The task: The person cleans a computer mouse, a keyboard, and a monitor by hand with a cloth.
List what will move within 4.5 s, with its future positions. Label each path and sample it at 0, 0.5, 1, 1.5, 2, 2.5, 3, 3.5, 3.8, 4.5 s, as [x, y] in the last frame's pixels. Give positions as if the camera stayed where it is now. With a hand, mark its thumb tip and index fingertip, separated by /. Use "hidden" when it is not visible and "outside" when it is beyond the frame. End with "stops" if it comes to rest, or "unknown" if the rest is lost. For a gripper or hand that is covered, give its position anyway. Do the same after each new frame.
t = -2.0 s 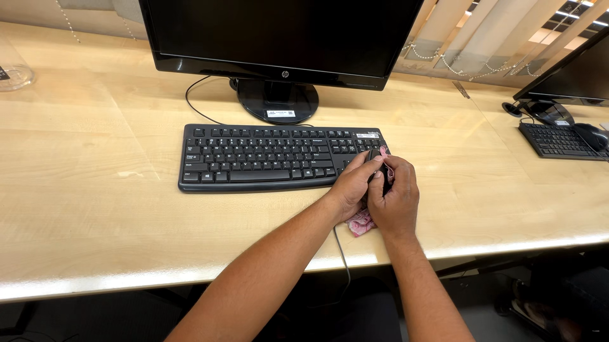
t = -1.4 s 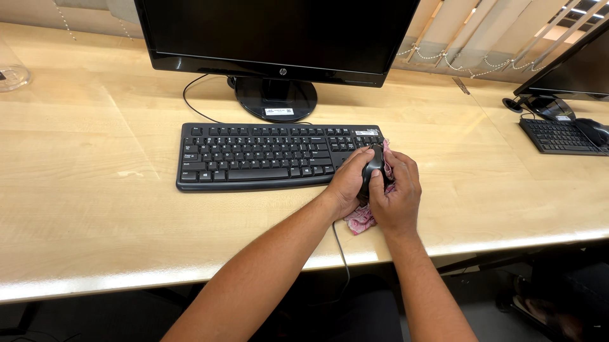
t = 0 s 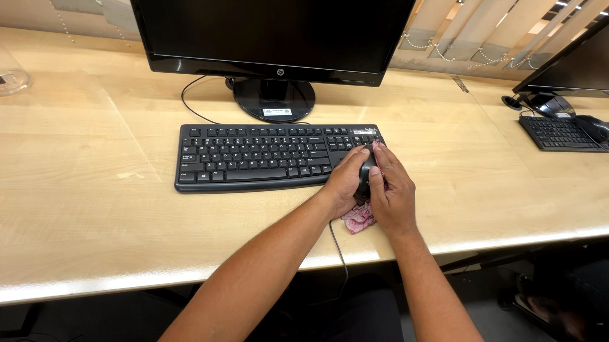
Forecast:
black wired mouse: [367, 171] [366, 172] [366, 167] [362, 180] [364, 169] [365, 158] [369, 152] [361, 151] [356, 150] [366, 168]
pink patterned cloth: [361, 216] [362, 214] [373, 191] [368, 165] [359, 215] [351, 219] [392, 200] [357, 157] [368, 170] [375, 180]
left hand: [365, 150]/[376, 147] [361, 149]/[376, 148] [356, 147]/[374, 150] [357, 149]/[372, 148] [354, 142]/[381, 149] [353, 141]/[371, 144] [353, 140]/[381, 153] [334, 141]/[374, 143] [335, 138]/[372, 145] [353, 140]/[371, 149]
right hand: [373, 167]/[374, 147] [369, 167]/[374, 151] [362, 182]/[373, 167] [348, 188]/[364, 156] [350, 151]/[359, 141] [364, 174]/[375, 151] [323, 200]/[360, 158] [342, 166]/[349, 145] [346, 200]/[349, 167] [387, 161]/[387, 139]

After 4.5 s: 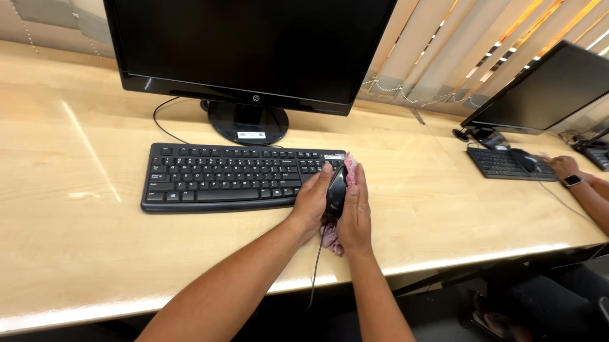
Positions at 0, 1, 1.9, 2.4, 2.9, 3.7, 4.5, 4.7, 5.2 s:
black wired mouse: [336, 193] [344, 200] [334, 193] [327, 191] [327, 184] [314, 163] [314, 168] [316, 170] [324, 179]
pink patterned cloth: [344, 204] [331, 239] [348, 186] [340, 185] [337, 186] [321, 185] [327, 183] [327, 186] [335, 180]
left hand: [325, 166]/[342, 175] [347, 173]/[333, 177] [326, 168]/[346, 171] [322, 167]/[343, 174] [319, 161]/[341, 168] [293, 150]/[331, 156] [296, 149]/[325, 153] [299, 150]/[322, 153] [316, 157]/[333, 162]
right hand: [355, 188]/[356, 167] [364, 193]/[354, 169] [348, 196]/[342, 169] [334, 201]/[336, 171] [337, 202]/[335, 172] [312, 218]/[310, 187] [317, 206]/[319, 178] [319, 207]/[319, 181] [328, 202]/[333, 170]

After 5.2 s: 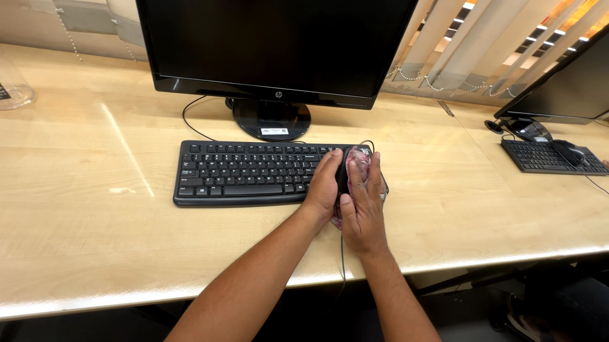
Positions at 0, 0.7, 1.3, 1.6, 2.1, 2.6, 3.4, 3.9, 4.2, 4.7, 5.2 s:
black wired mouse: [344, 173] [352, 180] [339, 170] [315, 148] [295, 137] [323, 149] [316, 146] [324, 147] [332, 149] [344, 161] [338, 151]
pink patterned cloth: [356, 173] [351, 212] [344, 223] [341, 223] [349, 222] [369, 200] [315, 166] [318, 188] [323, 197] [327, 211] [328, 203]
left hand: [336, 151]/[353, 155] [368, 173]/[368, 173] [348, 148]/[352, 159] [303, 119]/[320, 128] [272, 115]/[304, 116] [308, 126]/[332, 133] [305, 136]/[335, 144] [312, 135]/[334, 139] [324, 141]/[338, 135] [340, 154]/[351, 148] [330, 144]/[343, 137]
right hand: [348, 195]/[353, 163] [376, 179]/[372, 169] [373, 178]/[371, 175] [367, 180]/[365, 178] [383, 182]/[381, 179] [407, 157]/[404, 149] [311, 163]/[318, 144] [323, 174]/[323, 156] [358, 169]/[333, 160] [348, 172]/[336, 172] [379, 173]/[343, 160]

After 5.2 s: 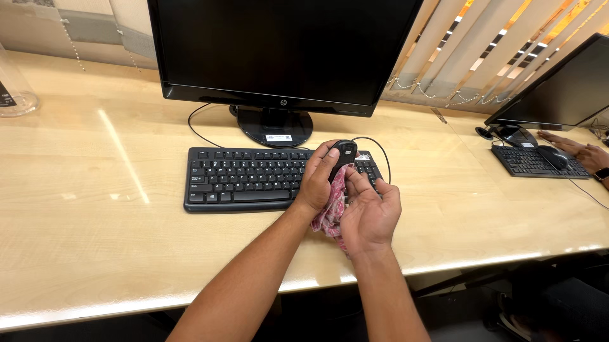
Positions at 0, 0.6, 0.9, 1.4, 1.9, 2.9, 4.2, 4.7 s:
black wired mouse: [343, 158] [342, 165] [327, 157] [324, 157] hidden hidden [361, 182] [379, 199]
pink patterned cloth: [333, 209] [328, 221] [337, 203] [318, 235] [291, 152] [301, 145] [381, 174] [389, 188]
left hand: [335, 151]/[348, 144] [334, 151]/[345, 147] [311, 140]/[334, 144] [305, 137]/[332, 139] [307, 134]/[324, 131] [309, 142]/[314, 132] [366, 148]/[356, 149] [377, 202]/[383, 176]
right hand: [383, 180]/[348, 167] [349, 190]/[337, 189] [309, 206]/[335, 170] [323, 236]/[312, 229] [308, 165]/[304, 141] [316, 153]/[313, 133] [399, 177]/[393, 169] [387, 189]/[388, 184]

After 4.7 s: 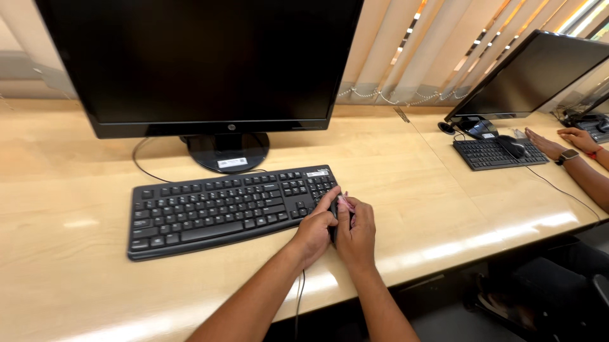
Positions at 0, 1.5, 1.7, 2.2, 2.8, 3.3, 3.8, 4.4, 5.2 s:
black wired mouse: [337, 217] [400, 187] stops
pink patterned cloth: [345, 204] [411, 181] [401, 175] [343, 209] [259, 271] [320, 185] [118, 247] [237, 194] [183, 263]
black Logitech keyboard: [238, 211] [238, 211] [238, 211] [242, 202] [248, 185] [254, 176] [263, 176] stops
left hand: [334, 221]/[340, 190] outside [233, 268]/[209, 194] [178, 255]/[212, 178] [182, 229]/[206, 164] [186, 210]/[204, 160] [188, 200]/[205, 162] [188, 192]/[202, 161] [197, 204]/[212, 160]
right hand: [343, 206]/[345, 199] [410, 195]/[412, 178] [393, 194]/[397, 179] [339, 225]/[345, 219] [265, 312]/[262, 269] [292, 202]/[317, 197] [99, 305]/[114, 253] [216, 219]/[229, 197] [201, 272]/[183, 266]

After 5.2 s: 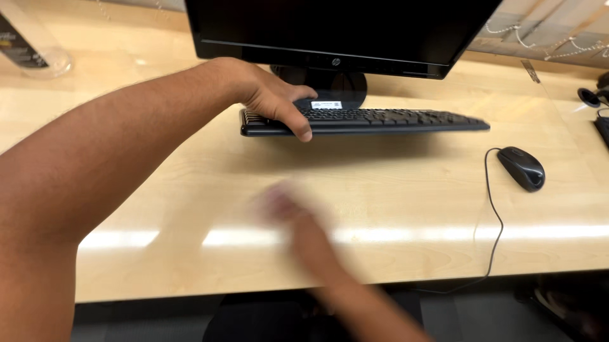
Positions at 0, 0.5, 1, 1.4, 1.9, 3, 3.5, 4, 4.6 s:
pink patterned cloth: [274, 199] [254, 166] [202, 314] [468, 165] [378, 104] [489, 43] [483, 50] [552, 117] [594, 208]
black Logitech keyboard: [364, 121] [357, 134] [346, 144] [339, 155] [328, 155] [313, 154] stops
left hand: [304, 141]/[313, 96] [283, 163]/[303, 101] [273, 191]/[304, 114] [268, 207]/[297, 129] [255, 192]/[273, 118] [189, 107]/[204, 117] [188, 92]/[202, 110] [181, 86]/[195, 109] [176, 80]/[192, 96]
right hand: [291, 212]/[272, 202] [252, 208]/[254, 188] [237, 307]/[215, 287] [452, 162]/[475, 150] [369, 116]/[367, 108] [457, 60]/[458, 55] [479, 64]/[477, 64] [536, 135]/[542, 121] [553, 206]/[568, 206]

